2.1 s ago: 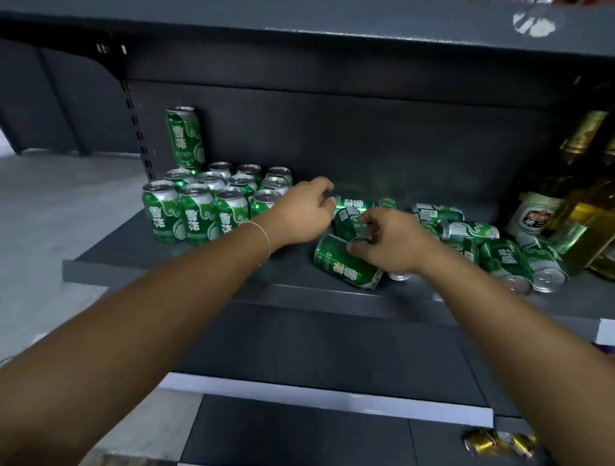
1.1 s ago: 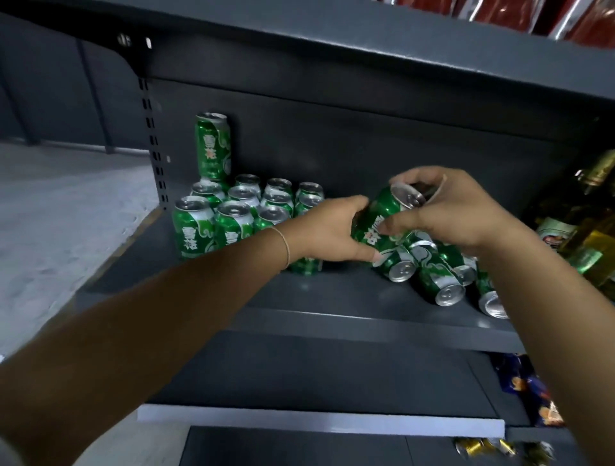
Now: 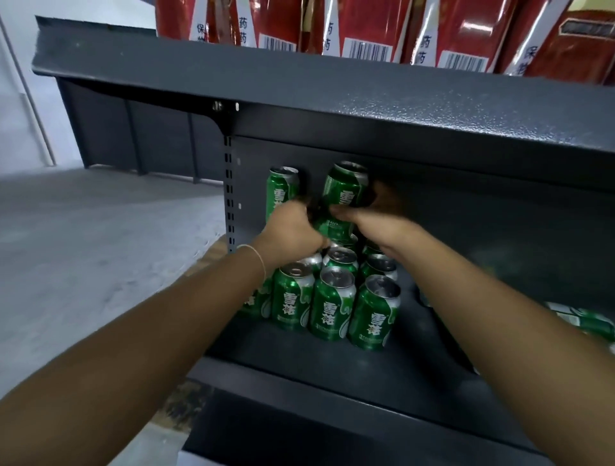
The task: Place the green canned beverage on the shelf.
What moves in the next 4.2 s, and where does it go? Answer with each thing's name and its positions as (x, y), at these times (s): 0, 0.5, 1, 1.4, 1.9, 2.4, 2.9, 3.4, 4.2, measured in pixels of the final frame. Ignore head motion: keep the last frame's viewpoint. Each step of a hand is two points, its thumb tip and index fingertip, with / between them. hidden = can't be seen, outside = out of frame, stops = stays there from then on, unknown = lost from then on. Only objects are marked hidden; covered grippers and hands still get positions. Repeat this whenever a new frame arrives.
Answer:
green beer can: (341, 200) (318, 199) stops
green beer can: (486, 345) (486, 345) (486, 345) (486, 345) (486, 345) (486, 345) (486, 345) (484, 351) (477, 244)
left hand: (328, 244)/(319, 221) (292, 234)/(303, 233) (296, 237)/(311, 229) (297, 237)/(311, 229) (309, 231)/(324, 222) (437, 254)/(445, 234) (473, 314)/(480, 317) (448, 336)/(448, 331) (497, 274)/(475, 217)
right hand: (325, 211)/(343, 192) (306, 207)/(327, 191) (304, 211)/(326, 196) (305, 211)/(327, 197) (336, 205)/(356, 196) (465, 242)/(463, 235) (467, 314)/(482, 317) (443, 332)/(475, 324) (477, 229)/(459, 252)

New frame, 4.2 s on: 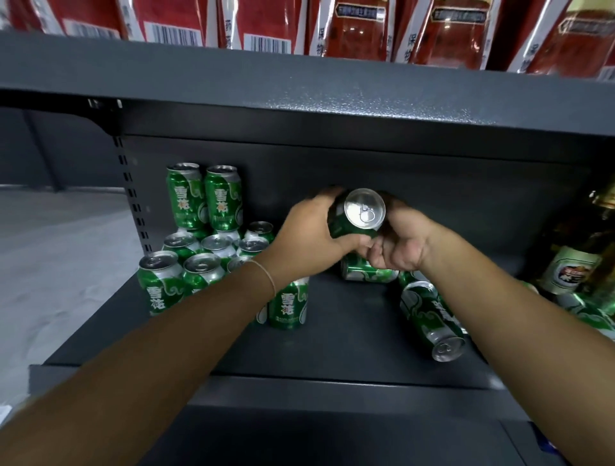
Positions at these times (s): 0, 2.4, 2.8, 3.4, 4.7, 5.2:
green beer can: (357, 214) (259, 200) stops
green beer can: (369, 269) (369, 269) (369, 269) (367, 266) (366, 222) (331, 194)
right hand: (364, 201)/(351, 224) (245, 208)/(274, 192) (297, 196)/(307, 190) (379, 270)/(379, 249) (373, 227)/(367, 181) (317, 195)/(330, 175)

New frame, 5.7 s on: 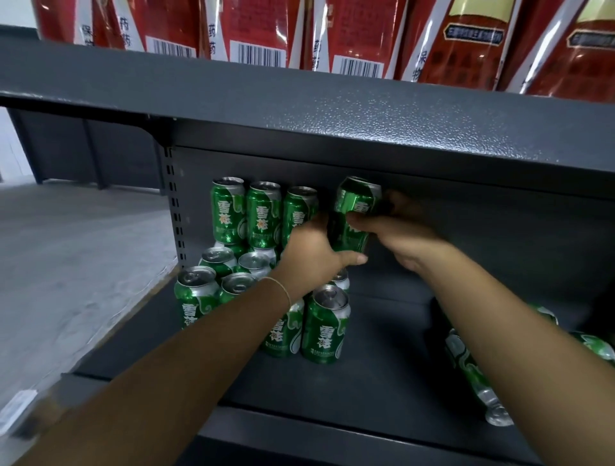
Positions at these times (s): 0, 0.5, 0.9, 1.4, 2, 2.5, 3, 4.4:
green beer can: (354, 215) (338, 221) stops
green beer can: (478, 380) (478, 380) (478, 380) (478, 380) (478, 380) (478, 380) (494, 377) (446, 265)
left hand: (365, 256)/(339, 222) (295, 247)/(308, 218) (298, 254)/(308, 235) (295, 257)/(311, 230) (348, 268)/(367, 245) (475, 359)/(472, 346) (513, 416)/(482, 328) (412, 244)/(420, 254)
right hand: (345, 221)/(356, 203) (327, 225)/(343, 203) (329, 227)/(346, 207) (326, 227)/(347, 209) (412, 242)/(419, 237) (484, 320)/(493, 313) (502, 346)/(498, 338) (427, 271)/(435, 236)

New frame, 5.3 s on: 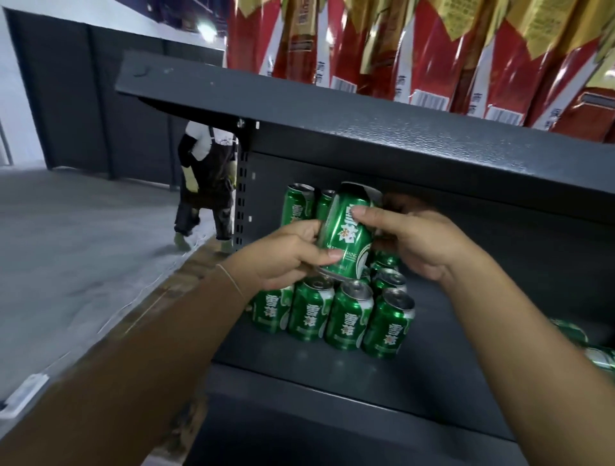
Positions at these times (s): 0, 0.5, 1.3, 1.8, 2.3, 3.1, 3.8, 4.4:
green beer can: (348, 233) (306, 211) (291, 225) stops
left hand: (338, 260)/(346, 244) (312, 241)/(301, 212) (253, 254)/(274, 240) (263, 257)/(276, 233) (260, 260)/(274, 232) (324, 232)/(326, 218) (472, 317)/(484, 284) (480, 338)/(480, 305)
right hand: (348, 216)/(353, 205) (293, 199)/(326, 176) (280, 222)/(311, 192) (283, 224)/(312, 193) (283, 224)/(314, 195) (356, 214)/(365, 203) (511, 310)/(516, 296) (492, 322)/(505, 315)

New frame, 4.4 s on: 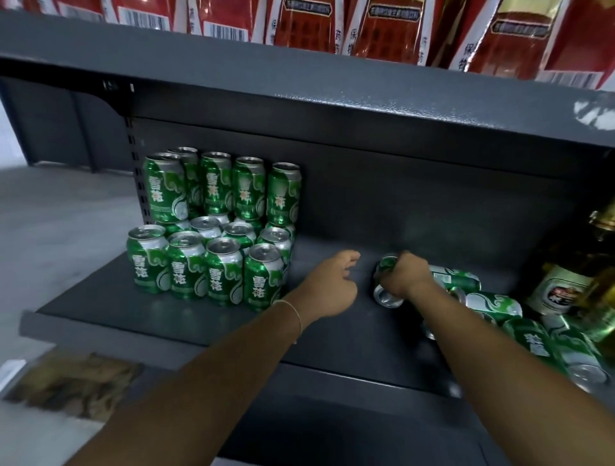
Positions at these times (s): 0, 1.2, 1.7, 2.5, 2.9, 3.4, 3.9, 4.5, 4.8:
green beer can: (387, 282) (302, 195) (224, 186) (203, 193) stops
left hand: (342, 286)/(354, 256) (314, 239)/(299, 212) (229, 223)/(216, 180) (152, 229)/(177, 208) (150, 222)/(167, 211) (154, 224)/(174, 207) (213, 218)/(235, 196) (350, 272)/(368, 243) (387, 296)/(403, 268)
right hand: (380, 275)/(398, 268) (302, 222)/(314, 196) (207, 194)/(238, 185) (189, 194)/(236, 177) (187, 196)/(231, 176) (189, 196)/(233, 176) (271, 205)/(283, 193) (415, 282)/(438, 283) (420, 303)/(448, 298)

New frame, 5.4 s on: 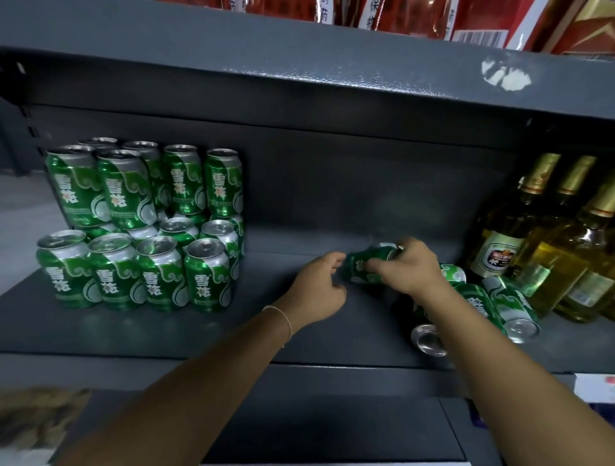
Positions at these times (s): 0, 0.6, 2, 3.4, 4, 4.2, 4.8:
green beer can: (371, 264) (333, 239) (174, 187) (170, 194) (167, 194) (170, 189) (170, 189)
left hand: (339, 286)/(342, 255) (345, 271)/(320, 229) (201, 230)/(155, 176) (108, 225)/(133, 201) (115, 232)/(138, 207) (132, 222)/(154, 201) (307, 237)/(316, 199)
right hand: (363, 261)/(389, 249) (329, 206)/(339, 206) (158, 192)/(181, 169) (161, 191)/(196, 152) (170, 191)/(198, 157) (209, 196)/(222, 171) (349, 213)/(351, 197)

